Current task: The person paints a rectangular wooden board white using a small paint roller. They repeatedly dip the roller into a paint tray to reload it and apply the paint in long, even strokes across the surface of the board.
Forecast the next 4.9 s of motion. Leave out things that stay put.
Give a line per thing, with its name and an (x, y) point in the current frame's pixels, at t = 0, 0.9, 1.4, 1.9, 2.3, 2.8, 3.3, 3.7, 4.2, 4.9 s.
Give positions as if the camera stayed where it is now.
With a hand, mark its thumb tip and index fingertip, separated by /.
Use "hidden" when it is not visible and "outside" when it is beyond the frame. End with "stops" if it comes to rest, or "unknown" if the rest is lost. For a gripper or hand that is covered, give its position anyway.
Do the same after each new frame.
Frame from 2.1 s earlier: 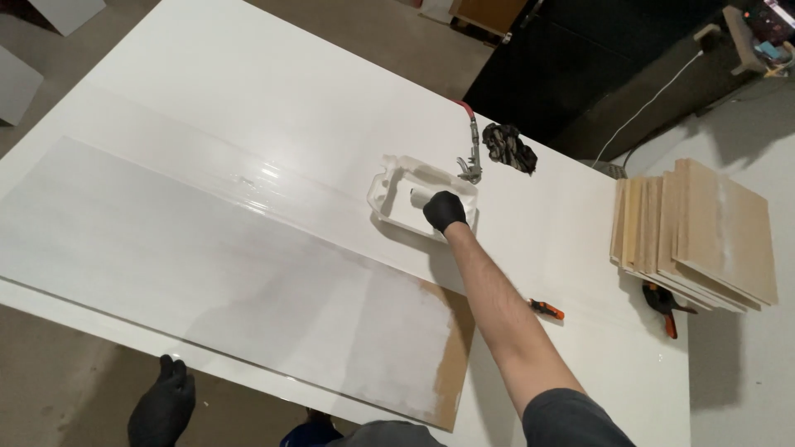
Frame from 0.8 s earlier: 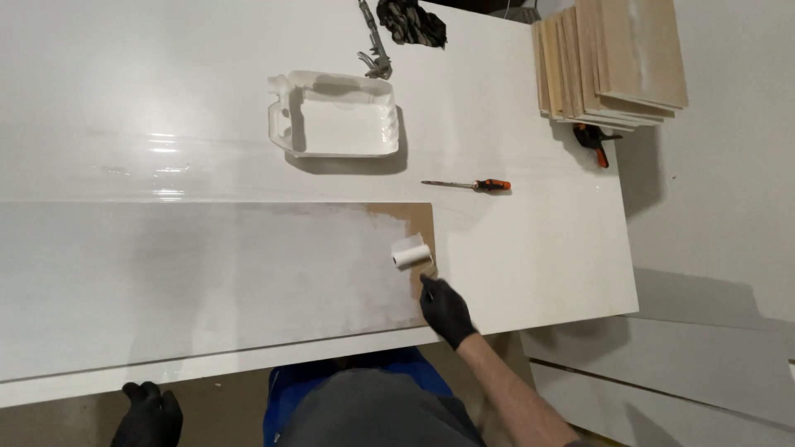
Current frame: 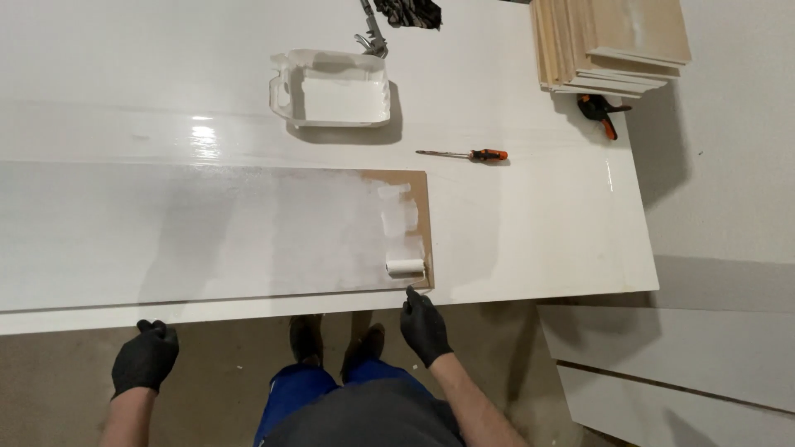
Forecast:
small white paint roller: (406, 268) (408, 187) (411, 198) (419, 254) (418, 236) (420, 283) (390, 276) (410, 272) (430, 274) (437, 267)
left hand: (163, 329)/(144, 328) (170, 343)/(158, 330) (163, 337)/(156, 331) (162, 334)/(146, 333) (159, 350)/(159, 343) (157, 334)/(145, 333) (199, 350)/(178, 342) (309, 408)/(288, 405) (330, 423)/(315, 423) (332, 423)/(317, 422)
right hand: (406, 302)/(407, 284) (416, 220)/(413, 210) (414, 226)/(413, 216) (420, 283)/(420, 271) (422, 271)/(421, 258) (426, 320)/(425, 302) (430, 284)/(415, 276) (444, 281)/(428, 273) (464, 278)/(446, 274) (465, 251)/(451, 257)

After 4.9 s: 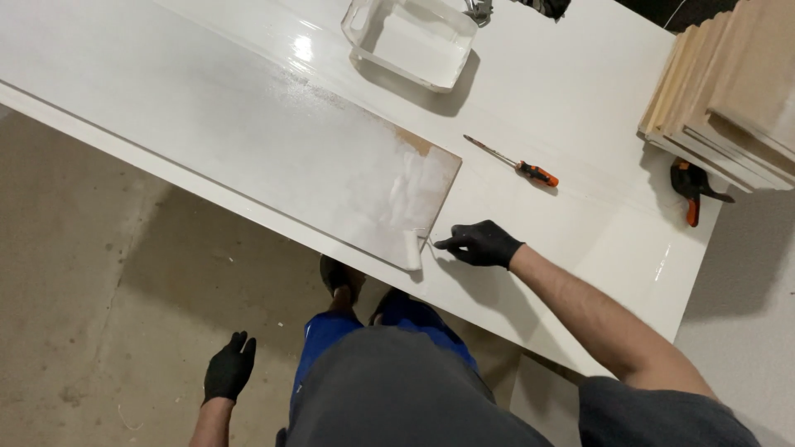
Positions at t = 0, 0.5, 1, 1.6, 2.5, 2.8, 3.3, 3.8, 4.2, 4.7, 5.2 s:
small white paint roller: (414, 250) (404, 255) (401, 259) (407, 263) (432, 172) (425, 188) (426, 182) (435, 169) (449, 147) (446, 173) (455, 148)
left hand: (254, 338)/(245, 331) (274, 332)/(265, 323) (308, 309)/(307, 299) (317, 267)/(318, 248) (316, 263)/(314, 249) (318, 259)/(312, 248) (320, 256)/(310, 247) (320, 254)/(306, 248) (319, 255)/(302, 251) (321, 250)/(299, 250) (337, 250)/(312, 259)
right hand: (450, 248)/(433, 246) (443, 254)/(427, 253) (443, 258)/(427, 254) (402, 305)/(412, 285) (425, 194)/(431, 189) (416, 206)/(420, 205) (420, 202)/(424, 200) (426, 192)/(429, 189) (438, 176)/(444, 171) (455, 193)/(458, 184) (477, 161)/(484, 157)

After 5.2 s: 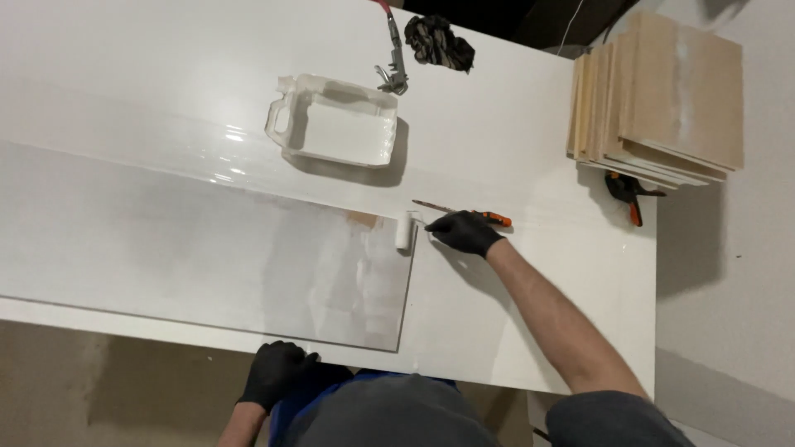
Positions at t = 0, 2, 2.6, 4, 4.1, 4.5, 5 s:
small white paint roller: (405, 230) (326, 151) (309, 239) (387, 240) (336, 226) (393, 244) (405, 238)
left hand: (314, 363)/(291, 380) (318, 418)/(304, 428) (312, 361)/(294, 378) stops
right hand: (428, 238)/(434, 230) (352, 176)/(350, 163) (342, 248)/(333, 241) (417, 250)/(407, 242) (367, 236)/(359, 228) (417, 253)/(409, 244) (449, 242)/(434, 237)

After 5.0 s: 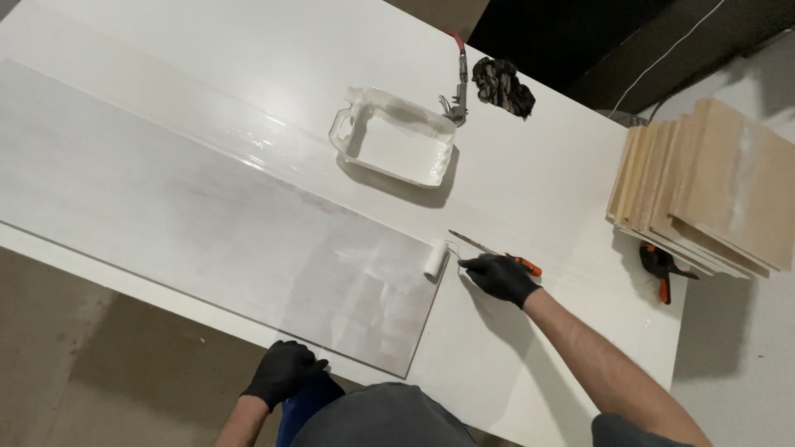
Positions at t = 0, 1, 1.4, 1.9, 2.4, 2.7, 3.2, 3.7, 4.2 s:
small white paint roller: (437, 258) (382, 233) (372, 232) (273, 188) (238, 172) (317, 208) (290, 203) (186, 155) (173, 147)
left hand: (325, 366)/(307, 377) (329, 363)/(310, 373) (327, 362)/(308, 372) (323, 365)/(307, 372) (266, 342)/(252, 352) (252, 334)/(235, 343) stops
right hand: (482, 271)/(466, 264) (413, 248)/(404, 239) (396, 242)/(390, 235) (306, 204)/(298, 198) (271, 188)/(268, 183) (340, 220)/(333, 212) (317, 216)/(309, 207) (223, 169)/(218, 166) (211, 160)/(208, 157)

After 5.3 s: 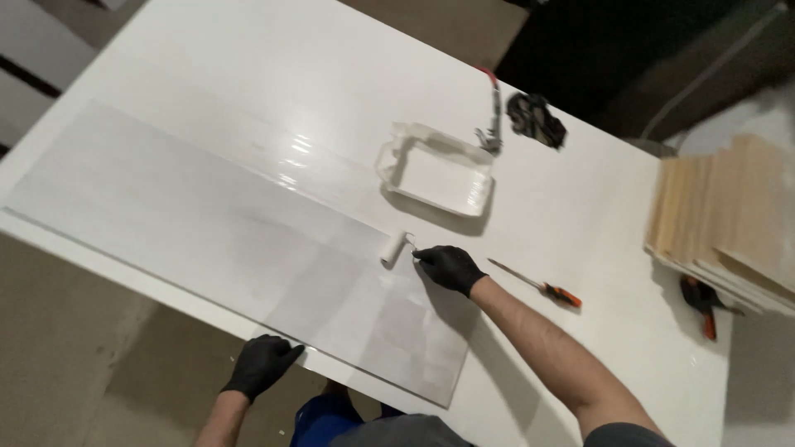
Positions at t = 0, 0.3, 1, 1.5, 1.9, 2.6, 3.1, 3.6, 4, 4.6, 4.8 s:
small white paint roller: (395, 247) (231, 178) (407, 252) (510, 305) (413, 278) (250, 213) (478, 320) (431, 306) (269, 236) (391, 306) (475, 347)
left hand: (302, 349)/(280, 365) (304, 347)/(287, 360) (303, 347)/(283, 366) (321, 361)/(292, 373) (319, 361)/(288, 366) (320, 356)/(297, 364) (324, 358)/(298, 371) (325, 352)/(300, 369) (321, 348)/(296, 365) (321, 356)/(298, 369) (327, 359)/(302, 371)
right hand: (420, 263)/(413, 255) (262, 184)/(254, 183) (438, 263)/(427, 257) (552, 289)/(569, 308) (442, 293)/(433, 284) (275, 223)/(270, 218) (510, 341)/(504, 332) (461, 324)/(453, 313) (296, 246)/(291, 238) (423, 323)/(414, 314) (508, 368)/(500, 356)

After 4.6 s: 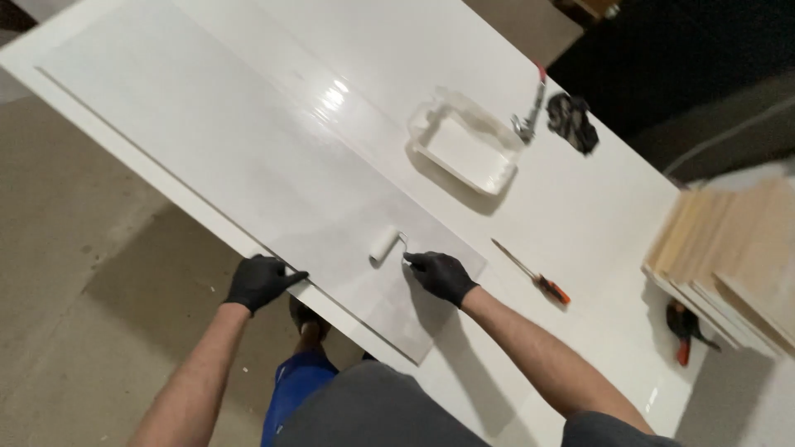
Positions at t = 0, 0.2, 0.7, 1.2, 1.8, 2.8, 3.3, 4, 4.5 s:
small white paint roller: (386, 245) (456, 306) (404, 270) (218, 126) (435, 316) (215, 147) (400, 315) (325, 275) (187, 191)
left hand: (307, 276)/(281, 285) (313, 279)/(285, 287) (315, 278)/(288, 283) (312, 273)/(282, 285) (309, 280)/(281, 289) (312, 283)/(287, 285) (302, 292)/(278, 291) (277, 309)/(270, 305) (253, 346)/(252, 349)
right hand: (413, 268)/(406, 259) (483, 331)/(478, 320) (430, 292)/(424, 282) (243, 146)/(240, 140) (461, 342)/(455, 331) (242, 169)/(239, 160) (430, 343)/(422, 329) (351, 302)/(340, 287) (218, 207)/(212, 200)

